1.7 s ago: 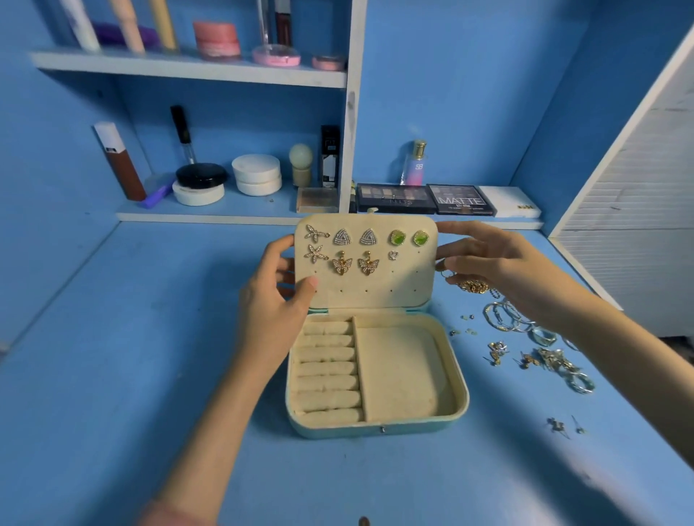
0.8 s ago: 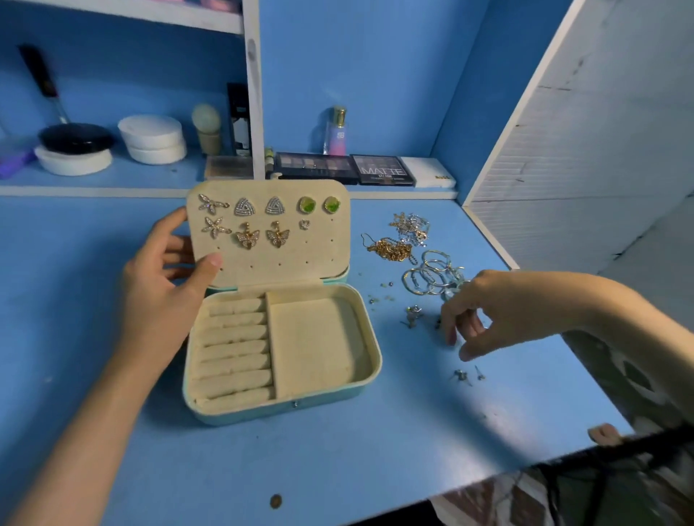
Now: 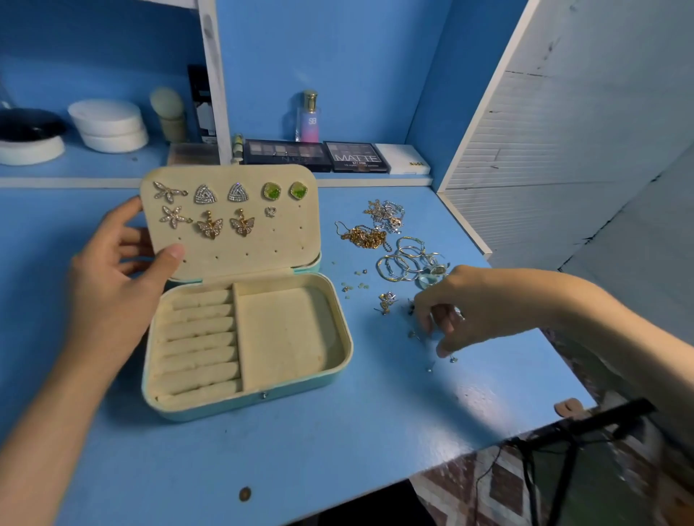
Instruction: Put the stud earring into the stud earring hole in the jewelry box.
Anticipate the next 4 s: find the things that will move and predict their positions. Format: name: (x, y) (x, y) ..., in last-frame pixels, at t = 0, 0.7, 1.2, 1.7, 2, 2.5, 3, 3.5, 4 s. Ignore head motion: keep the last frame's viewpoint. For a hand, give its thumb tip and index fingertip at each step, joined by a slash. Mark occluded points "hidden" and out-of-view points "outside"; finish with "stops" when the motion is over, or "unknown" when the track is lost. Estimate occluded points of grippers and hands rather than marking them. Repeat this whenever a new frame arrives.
small silver crystal stud earring: (453, 359) (411, 313) (396, 281) (383, 273) (336, 240) (294, 220) (289, 224) (285, 217) (301, 212)
right hand: (435, 353)/(426, 335) (418, 311)/(409, 313) (404, 287)/(394, 285) (390, 275)/(389, 279) (341, 247)/(327, 237) (286, 224)/(303, 220) (284, 233)/(277, 216) (292, 228)/(270, 205) (298, 219)/(293, 217)

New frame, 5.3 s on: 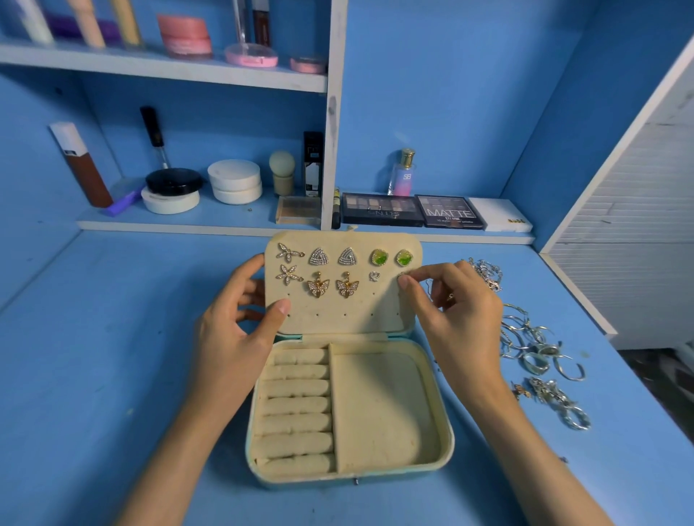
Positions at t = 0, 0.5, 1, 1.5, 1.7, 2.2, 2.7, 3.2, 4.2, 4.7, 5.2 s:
cream earring panel of the jewelry box: (343, 283) (343, 283) (341, 282) (341, 283) (341, 283) (341, 282) (341, 282) (341, 283) (345, 284) (349, 308) (351, 363)
tiny earring back: hidden hidden hidden hidden hidden (436, 347) (430, 337) (441, 260) (417, 241) (444, 281) (447, 329)
left hand: (289, 300)/(273, 257) (294, 302)/(273, 256) (285, 301)/(275, 256) (288, 301)/(277, 256) (289, 301)/(275, 255) (285, 300)/(273, 254) (286, 301)/(277, 257) (286, 301)/(274, 255) (392, 308)/(406, 291) (403, 336)/(409, 310) (421, 379)/(433, 366)
right hand: (406, 277)/(407, 281) (436, 269)/(426, 276) (457, 326)/(448, 326) (452, 347)/(433, 352) (453, 346)/(433, 348) (439, 350)/(431, 348) (431, 334)/(427, 335) (443, 261)/(442, 267) (418, 241)/(421, 247) (447, 269)/(446, 283) (452, 332)/(448, 337)

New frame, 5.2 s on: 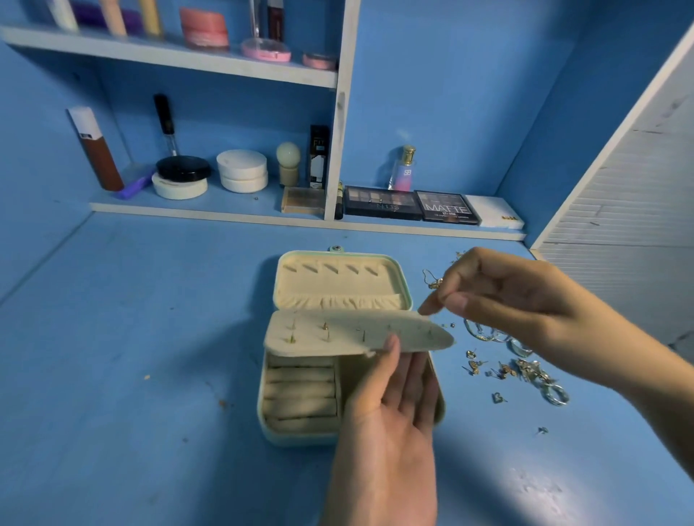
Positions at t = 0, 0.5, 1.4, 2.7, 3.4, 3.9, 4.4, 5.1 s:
cream earring panel of the jewelry box: (356, 332) (356, 337) (355, 340) (356, 338) (358, 326) (354, 281) (348, 266) (347, 266)
tiny earring back: (444, 300) (423, 322) (418, 331) (419, 330) hidden hidden hidden hidden
left hand: (419, 344)/(429, 338) (411, 361)/(434, 348) (404, 356)/(428, 343) (408, 360)/(429, 341) (455, 385)/(439, 340) (412, 333)/(396, 296) (288, 267)/(265, 245) (299, 272)/(294, 257)
right hand: (448, 302)/(443, 308) (428, 321)/(418, 323) (416, 329)/(411, 333) (420, 329)/(411, 334) (448, 325)/(421, 307) (432, 285)/(430, 275) (421, 263)/(414, 254) (443, 293)/(428, 282)

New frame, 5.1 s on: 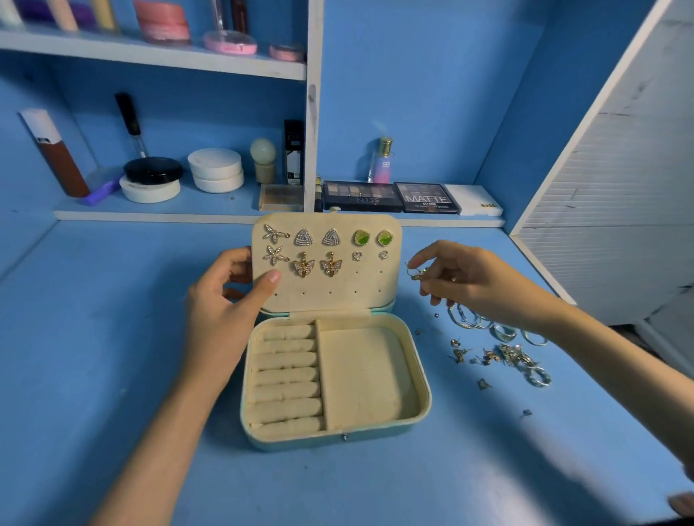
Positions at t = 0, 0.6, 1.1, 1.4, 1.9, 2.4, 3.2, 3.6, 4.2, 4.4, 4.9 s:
dark heart stud earring: (483, 384) (483, 384) (483, 384) (483, 384) (475, 374) (336, 301) (273, 273) stops
small silver stud earring: (526, 412) (526, 412) (499, 384) (477, 360) hidden hidden (478, 357) stops
left hand: (278, 272)/(271, 257) (277, 270)/(270, 256) (277, 270)/(273, 255) (277, 271)/(270, 256) (275, 271)/(270, 255) (274, 271)/(271, 251) (262, 268)/(270, 249) (266, 266)/(268, 249) (266, 276)/(272, 256) (276, 277)/(275, 257) (275, 275)/(273, 254)
right hand: (425, 284)/(409, 274) (521, 416)/(511, 400) (499, 382)/(494, 383) (479, 358)/(482, 365) (473, 368)/(469, 373) (348, 303)/(337, 304) (278, 282)/(268, 256) (281, 277)/(267, 251) (279, 273)/(271, 250) (282, 273)/(282, 261) (383, 271)/(386, 267)

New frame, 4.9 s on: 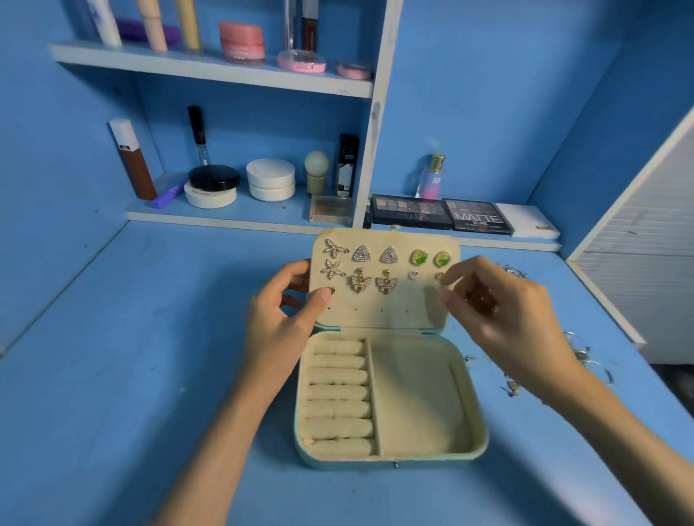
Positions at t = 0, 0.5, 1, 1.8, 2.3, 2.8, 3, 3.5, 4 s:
cream earring panel of the jewelry box: (384, 279) (382, 279) (382, 279) (382, 280) (382, 280) (382, 280) (382, 280) (386, 281) (400, 328)
tiny earring back: hidden hidden hidden hidden hidden (463, 339) (465, 339) (466, 306) (395, 264)
left hand: (330, 289)/(331, 268) (330, 291)/(330, 271) (329, 289)/(331, 272) (330, 289)/(335, 270) (330, 290)/(331, 269) (329, 289)/(331, 270) (330, 291)/(331, 270) (328, 293)/(325, 276) (316, 324)/(316, 315)
right hand: (439, 294)/(445, 290) (498, 334)/(492, 338) (486, 350)/(479, 349) (475, 340)/(474, 346) (467, 343)/(461, 343) (463, 338)/(458, 336) (465, 337)/(463, 341) (470, 308)/(469, 310) (397, 267)/(393, 269)

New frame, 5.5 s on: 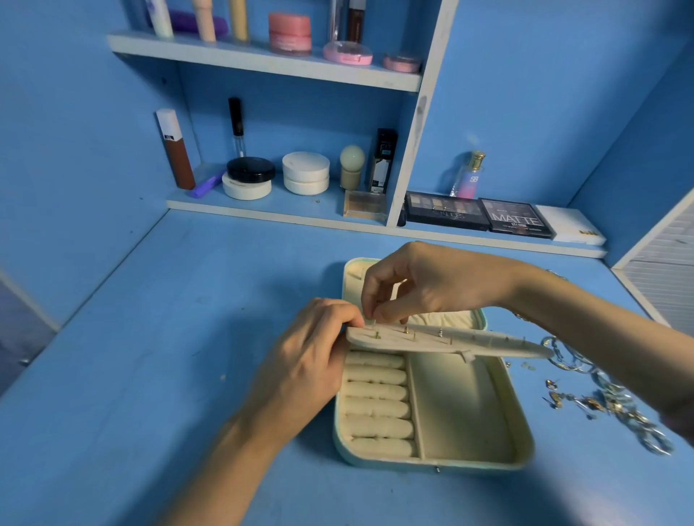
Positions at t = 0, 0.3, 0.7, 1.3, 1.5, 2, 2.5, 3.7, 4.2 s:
cream earring panel of the jewelry box: (445, 341) (445, 343) (445, 336) (433, 289) (426, 281) (419, 279) stops
dark heart stud earring: (551, 384) (551, 384) (551, 384) (551, 384) (551, 384) (551, 384) (558, 401) (554, 360) (447, 336)
left hand: (351, 327)/(357, 321) (352, 327)/(355, 323) (355, 322)/(356, 317) (365, 296)/(361, 287) (368, 289)/(365, 273) (357, 289)/(361, 262) stops
right hand: (374, 318)/(368, 321) (371, 324)/(368, 327) (373, 317)/(365, 317) (462, 238)/(459, 234) (487, 265)/(479, 261) (555, 363)/(541, 364) (558, 409)/(546, 400) (562, 363)/(562, 367) (456, 340)/(440, 331)

